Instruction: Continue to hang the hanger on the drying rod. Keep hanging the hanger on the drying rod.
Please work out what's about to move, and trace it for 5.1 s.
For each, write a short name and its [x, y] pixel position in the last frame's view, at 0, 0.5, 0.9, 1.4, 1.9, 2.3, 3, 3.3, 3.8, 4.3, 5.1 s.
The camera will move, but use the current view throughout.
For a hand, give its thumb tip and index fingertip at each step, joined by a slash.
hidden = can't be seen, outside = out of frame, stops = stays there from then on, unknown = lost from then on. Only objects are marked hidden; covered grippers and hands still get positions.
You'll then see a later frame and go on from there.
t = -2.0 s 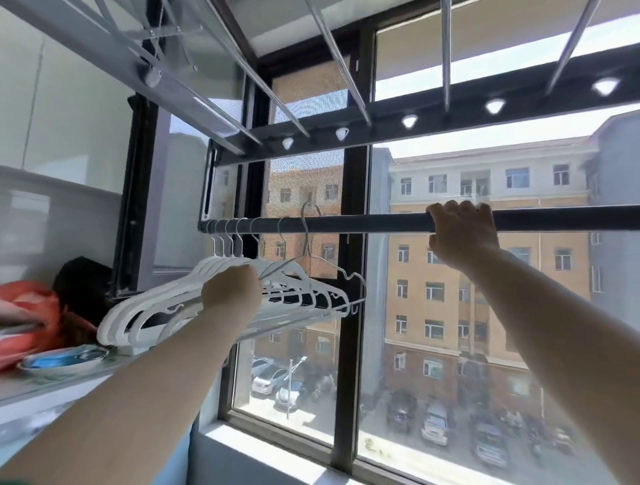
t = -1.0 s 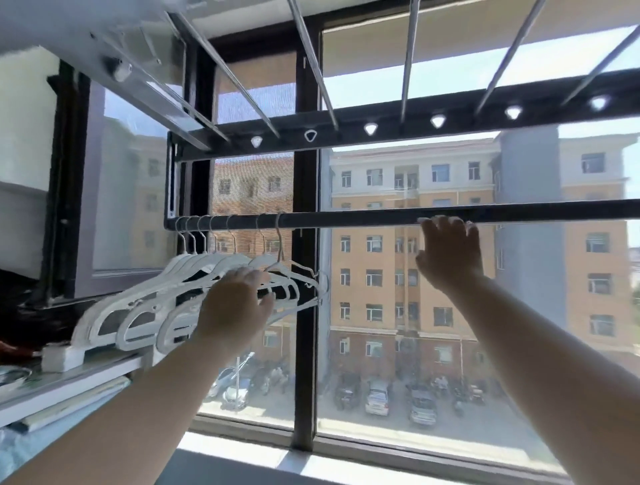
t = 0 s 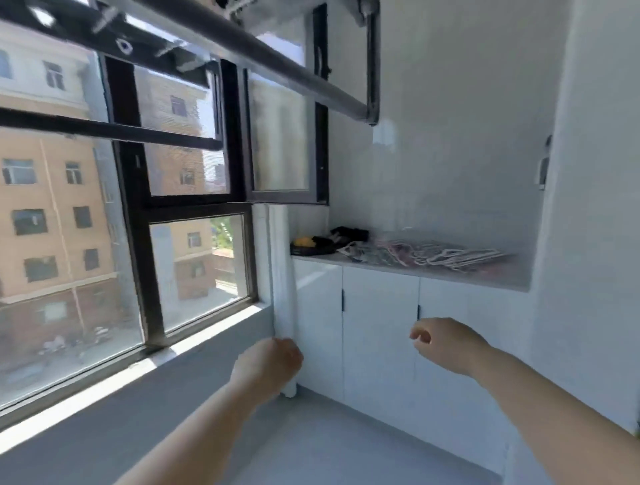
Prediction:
silver metal hanger: hidden hidden hidden [462, 248] [465, 250] [470, 245] [467, 226] [453, 224] [399, 239] [324, 283] outside
left hand: [288, 348]/[293, 358] [414, 321]/[421, 327] [426, 284]/[428, 291] [441, 262]/[443, 263] [458, 258]/[455, 252] [455, 252]/[459, 254] [443, 239]/[449, 241] [424, 237]/[430, 240] [367, 255]/[375, 257] [303, 329]/[320, 332] outside
right hand: [413, 335]/[405, 334] [530, 331]/[521, 333] [503, 297]/[498, 298] [475, 280]/[479, 271] [469, 273]/[471, 280] [469, 265]/[469, 265] [472, 278]/[472, 271] [465, 243]/[467, 234] [398, 233]/[393, 229] [289, 261]/[274, 262] outside

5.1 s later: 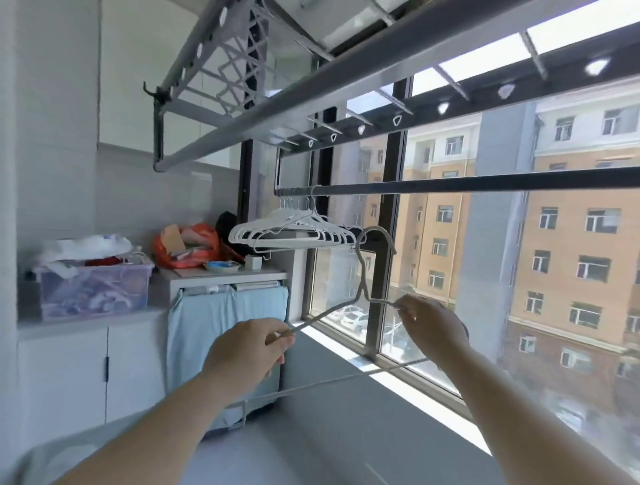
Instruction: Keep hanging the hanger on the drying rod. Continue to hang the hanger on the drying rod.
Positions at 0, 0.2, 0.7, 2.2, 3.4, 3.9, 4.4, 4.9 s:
silver metal hanger: [357, 337] [336, 305] [302, 251] [327, 234] stops
left hand: [296, 331]/[297, 342] [282, 294]/[282, 305] [266, 242]/[268, 250] [299, 230]/[299, 236] [332, 289]/[336, 294] outside unknown
right hand: [400, 299]/[392, 294] [378, 273]/[372, 269] [344, 247]/[348, 225] [371, 193]/[373, 180] [389, 303]/[389, 302] unknown

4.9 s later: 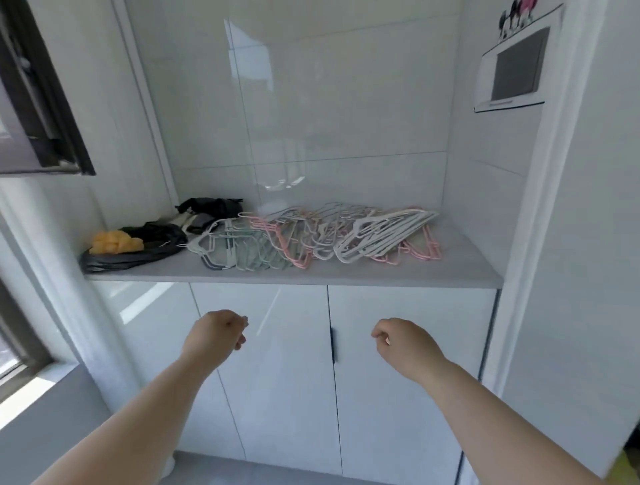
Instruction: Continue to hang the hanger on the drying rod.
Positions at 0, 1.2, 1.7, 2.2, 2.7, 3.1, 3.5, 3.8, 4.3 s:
silver metal hanger: hidden [304, 224] [297, 200] [279, 183] [164, 289] hidden hidden hidden hidden
left hand: [244, 319]/[247, 334] [296, 239]/[294, 242] [277, 211]/[280, 216] [239, 197]/[240, 200] outside unknown
right hand: [382, 332]/[371, 329] [356, 249]/[354, 260] [357, 252]/[356, 263] [341, 218]/[341, 205] [182, 248]/[178, 254] unknown

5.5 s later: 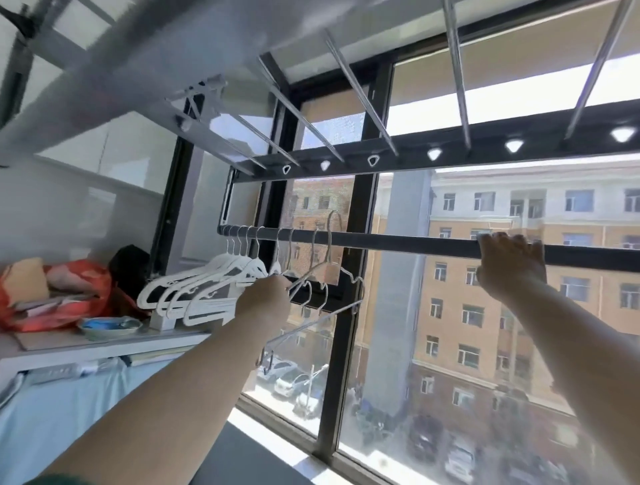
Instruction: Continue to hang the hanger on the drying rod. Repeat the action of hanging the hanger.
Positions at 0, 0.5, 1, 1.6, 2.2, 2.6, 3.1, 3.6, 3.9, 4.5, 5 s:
silver metal hanger: [320, 292] [315, 302] [318, 305] [326, 307] hidden hidden hidden hidden hidden hidden hidden
left hand: [276, 288]/[291, 282] [279, 300]/[285, 299] [283, 305]/[290, 302] [327, 306]/[330, 300] unknown
right hand: [487, 261]/[482, 236] [479, 260]/[470, 229] [479, 263]/[471, 229] [528, 290]/[526, 245] unknown

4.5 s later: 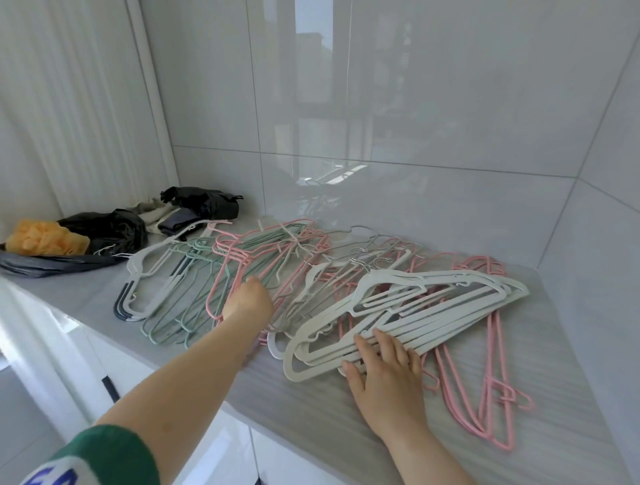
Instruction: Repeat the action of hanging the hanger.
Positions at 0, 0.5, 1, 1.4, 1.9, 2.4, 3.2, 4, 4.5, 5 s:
silver metal hanger: [292, 275] [298, 249] [295, 250] [271, 224] [230, 287] hidden hidden hidden hidden hidden
left hand: [254, 296]/[253, 291] [242, 261]/[254, 259] [239, 279]/[247, 270] [205, 259]/[219, 252] [47, 340]/[76, 329] unknown
right hand: [347, 364]/[355, 360] [346, 363]/[354, 358] [345, 368]/[350, 360] [344, 369]/[352, 363] [311, 304]/[328, 259] unknown

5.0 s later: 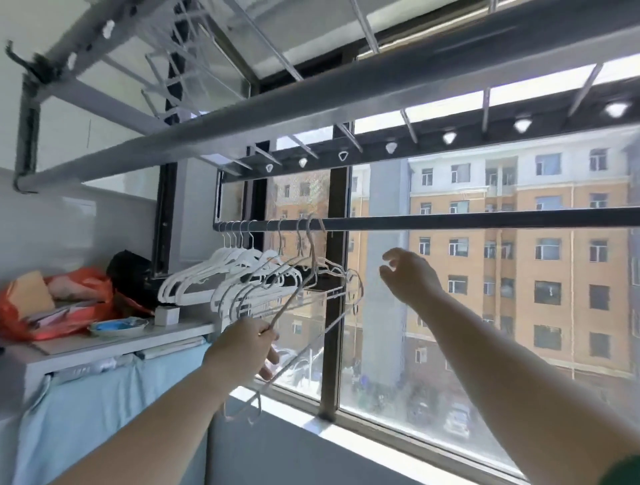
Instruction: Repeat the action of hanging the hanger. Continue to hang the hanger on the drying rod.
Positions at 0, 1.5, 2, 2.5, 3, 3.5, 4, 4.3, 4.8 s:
silver metal hanger: [303, 315] [315, 285] [316, 290] hidden hidden hidden hidden hidden hidden
left hand: [274, 326]/[283, 340] [297, 277]/[291, 276] [331, 312]/[335, 305] outside unknown
right hand: [381, 260]/[381, 252] [418, 240]/[417, 211] [483, 321]/[481, 292] unknown

